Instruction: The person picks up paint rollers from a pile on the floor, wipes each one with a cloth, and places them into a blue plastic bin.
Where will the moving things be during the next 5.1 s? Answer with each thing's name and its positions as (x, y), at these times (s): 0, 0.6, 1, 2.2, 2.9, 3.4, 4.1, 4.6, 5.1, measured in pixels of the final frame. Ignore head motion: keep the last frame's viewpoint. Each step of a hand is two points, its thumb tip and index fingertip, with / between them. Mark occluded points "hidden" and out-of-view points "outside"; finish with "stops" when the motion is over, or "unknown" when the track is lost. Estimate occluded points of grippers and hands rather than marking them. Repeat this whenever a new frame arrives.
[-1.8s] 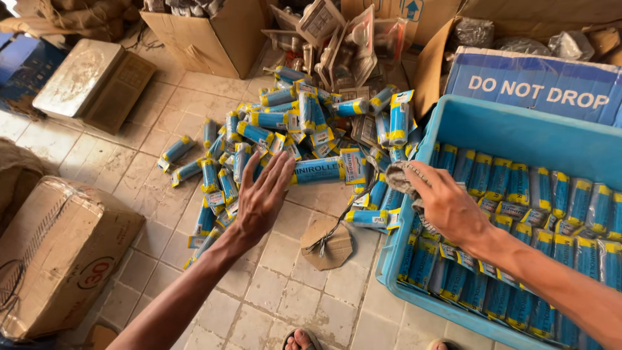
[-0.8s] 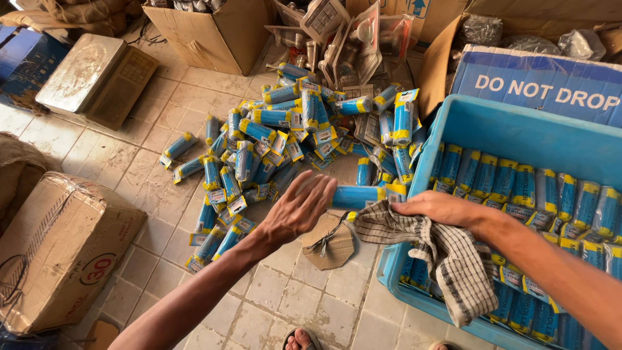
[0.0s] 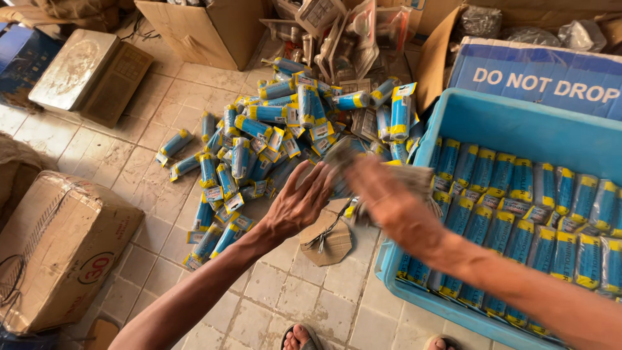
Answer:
checkered cloth: (394, 180) (393, 194) (399, 196) (421, 163) stops
blue and yellow packaged paint roller: (335, 181) (330, 186) (337, 182) (448, 231) (478, 259) (467, 256) (462, 260) (439, 266) (439, 266)
left hand: (327, 194)/(337, 175) (306, 191)/(314, 175) (304, 195)/(309, 173) (392, 227)/(399, 199) (457, 246)/(452, 256) (447, 253)/(444, 259) (434, 253)/(430, 256) (446, 245)/(442, 242) (331, 233)/(333, 229)
right hand: (368, 195)/(344, 176) (402, 194)/(384, 174) (407, 186)/(388, 170) (415, 249)/(414, 204) (458, 267)/(454, 258) (445, 273)/(444, 275) (440, 278)/(446, 291) (435, 270)/(455, 283) (417, 230)/(426, 237)

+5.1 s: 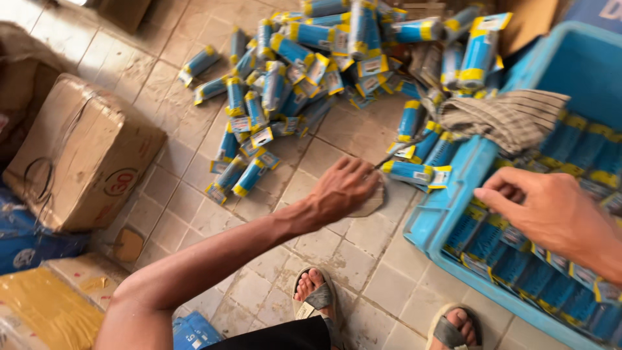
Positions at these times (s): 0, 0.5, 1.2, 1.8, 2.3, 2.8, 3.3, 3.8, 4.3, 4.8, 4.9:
checkered cloth: (505, 117) (505, 117) (505, 117) (505, 117) (472, 99) (489, 138) (455, 138) (479, 107) (490, 125) (502, 196) (509, 202)
blue and yellow packaged paint roller: (275, 86) (275, 86) (300, 91) (404, 140) (411, 131) (413, 136) (400, 127) (416, 116) (412, 92) (447, 122) (450, 122)
left hand: (371, 183)/(374, 179) (278, 115)/(266, 108) (288, 101)/(290, 73) (365, 141)/(378, 121) (374, 136)/(385, 116) (398, 134)/(404, 125) (379, 122)/(393, 114) (373, 114)/(388, 105) (367, 104)/(379, 75) (395, 127)/(420, 97) (395, 125)/(418, 108)
right hand: (481, 196)/(489, 206) (324, 135)/(321, 119) (298, 113)/(311, 93) (425, 146)/(403, 134) (485, 121)/(493, 100) (418, 156)/(399, 119) (428, 156)/(409, 129) (487, 137)/(483, 97) (491, 134)/(486, 98) (468, 127)/(457, 142) (472, 126)/(466, 147)

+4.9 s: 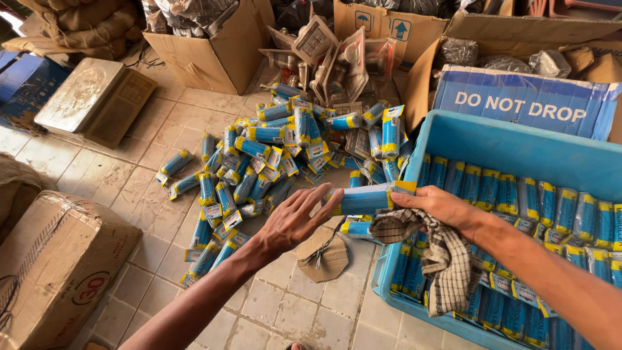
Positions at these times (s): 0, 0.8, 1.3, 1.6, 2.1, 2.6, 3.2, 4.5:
checkered cloth: (435, 253) (366, 193) (395, 200) (406, 183) (394, 211) (392, 155) (390, 174) (404, 184)
blue and yellow packaged paint roller: (367, 199) (352, 193) (362, 191) (351, 197) (356, 200) (344, 209) (346, 210) (458, 289)
left hand: (326, 208)/(339, 194) (334, 210)/(337, 197) (330, 210)/(334, 198) (324, 206)/(333, 196) (328, 218)/(334, 208) (316, 223)/(323, 207) (320, 226)/(324, 205) (445, 241)/(457, 230)
right hand: (391, 197)/(395, 213) (348, 211)/(327, 186) (368, 211)/(336, 192) (409, 188)/(386, 162) (369, 221)/(336, 204) (392, 164)/(391, 128) (392, 180)/(397, 149) (454, 293)/(462, 286)

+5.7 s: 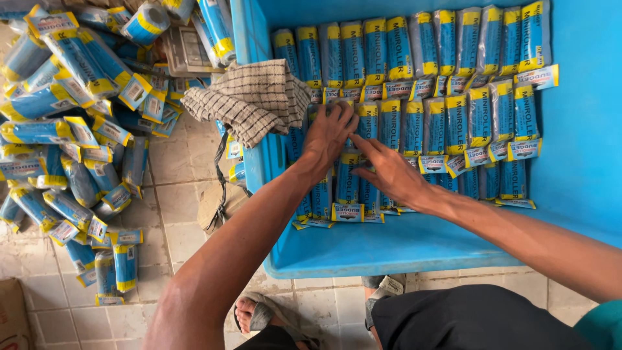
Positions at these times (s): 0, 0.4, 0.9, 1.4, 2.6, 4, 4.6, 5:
blue and yellow packaged paint roller: (370, 194) (368, 199) (370, 201) (371, 199) (369, 200) hidden hidden (355, 199)
blue and yellow packaged paint roller: hidden hidden hidden hidden hidden hidden (149, 204) (175, 197)
left hand: (350, 127)/(353, 111) (350, 139)/(351, 110) (340, 146)/(355, 119) (340, 159)/(351, 129) (344, 147)/(365, 126) (137, 221)/(103, 204) (160, 209)/(131, 196) (158, 225)/(120, 208)
right hand: (358, 170)/(350, 142) (350, 179)/(342, 160) (349, 187)/(345, 162) (350, 187)/(348, 154) (348, 185)/(350, 164) (144, 210)/(106, 192) (147, 202)/(153, 194) (206, 166)/(219, 169)

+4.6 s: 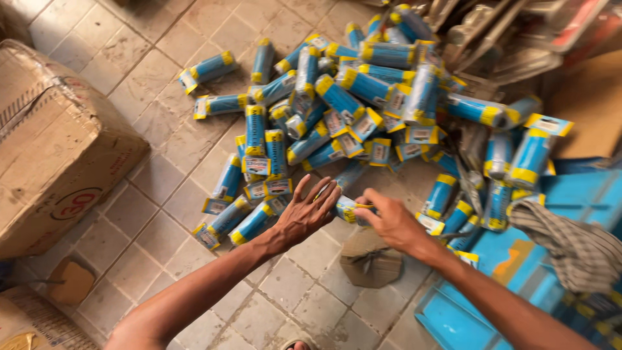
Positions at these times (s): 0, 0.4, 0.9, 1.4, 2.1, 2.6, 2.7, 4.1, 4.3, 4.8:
checkered cloth: (569, 248) (569, 248) (569, 248) outside (569, 285) (567, 306) (552, 298) outside (545, 333) (603, 303)
blue and yellow packaged paint roller: (344, 208) (461, 263) (528, 318) (535, 313) (482, 275) (485, 277) (491, 278) (511, 286) (505, 280) (506, 273)
left hand: (332, 213)/(339, 190) (421, 266)/(439, 242) (487, 300)/(520, 290) (492, 293)/(528, 285) (460, 265)/(493, 264) (474, 281)/(488, 272) (463, 271)/(489, 268) (489, 284)/(523, 284) (485, 281)/(522, 281) (475, 267)/(500, 263)
right hand: (354, 210)/(361, 207) (508, 265)/(504, 271) (577, 291)/(565, 279) outside (526, 290)/(518, 258) (499, 311)/(485, 282) (515, 302)/(501, 274) (553, 297)/(528, 270) (576, 267)/(567, 234) (554, 287)/(530, 251)

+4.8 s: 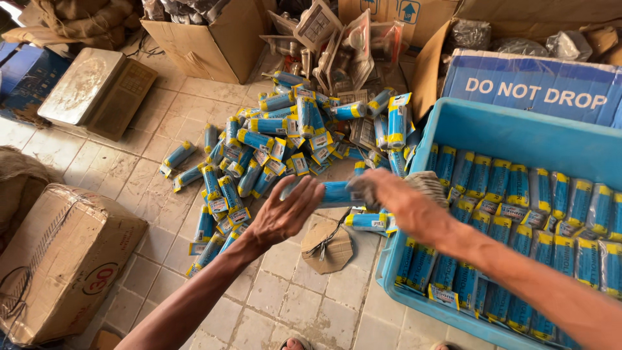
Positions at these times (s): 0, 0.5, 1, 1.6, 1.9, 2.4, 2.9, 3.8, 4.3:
checkered cloth: (408, 190) (403, 186) (394, 202) (380, 204) (453, 139) (401, 154) (404, 155) (416, 164) (416, 164)
blue and yellow packaged paint roller: (332, 192) (338, 198) (342, 212) (336, 198) (336, 209) (329, 221) (350, 224) (500, 261) (515, 286)
left hand: (313, 196)/(324, 187) (310, 201)/(321, 192) (325, 216)/(338, 204) (313, 208)/(325, 196) (305, 213)/(318, 201) (302, 226)/(314, 214) (322, 227)/(335, 214) (477, 237)/(502, 230) (512, 268)/(520, 256)
right hand: (381, 194)/(354, 177) (406, 190)/(387, 173) (375, 211)/(350, 190) (410, 207)/(377, 188) (476, 131)/(457, 100) (392, 178)/(389, 154) (425, 175)/(418, 149) (494, 270)/(502, 251) (510, 273)/(518, 257)

